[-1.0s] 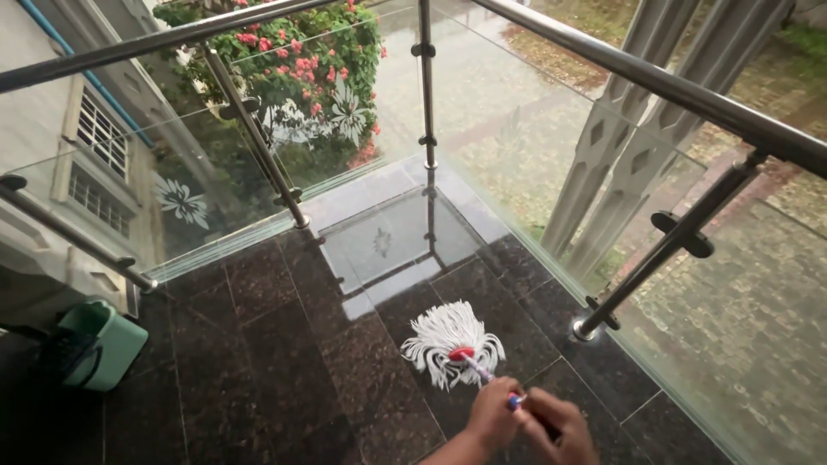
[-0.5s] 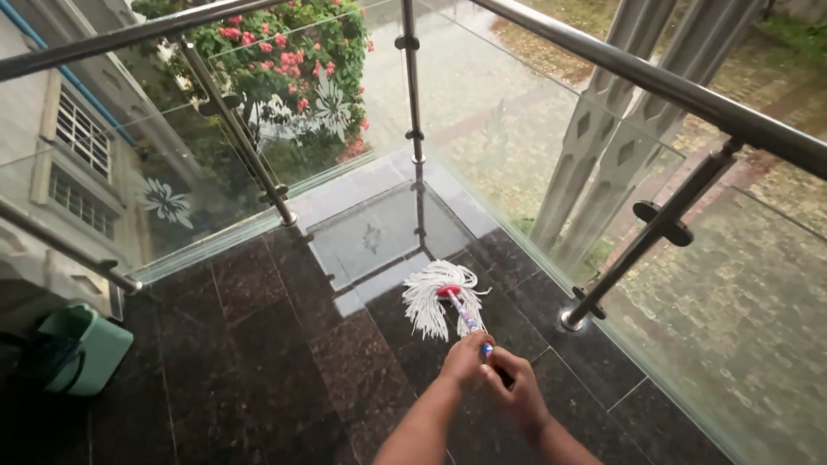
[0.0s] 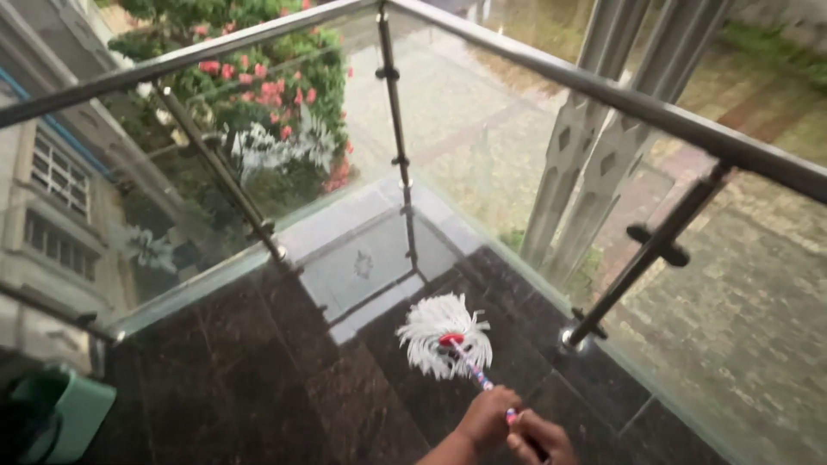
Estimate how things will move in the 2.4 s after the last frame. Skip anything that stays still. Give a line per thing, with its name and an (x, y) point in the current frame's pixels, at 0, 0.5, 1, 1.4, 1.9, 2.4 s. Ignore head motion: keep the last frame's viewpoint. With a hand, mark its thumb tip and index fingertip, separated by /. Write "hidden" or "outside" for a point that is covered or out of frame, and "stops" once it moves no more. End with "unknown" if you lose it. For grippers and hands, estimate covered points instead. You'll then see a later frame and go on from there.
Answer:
white string mop with red hub: (451, 340) (436, 303) (451, 293) (464, 304) (514, 288) (496, 314)
left hand: (518, 418)/(514, 415) (492, 356)/(493, 359) (486, 348)/(482, 353) (526, 342)/(534, 350) (549, 324)/(548, 331) (608, 344)/(598, 342)
right hand: (509, 436)/(514, 434) (481, 366)/(481, 364) (460, 359)/(462, 354) (512, 345)/(509, 339) (544, 341)/(548, 339) (620, 326)/(620, 331)

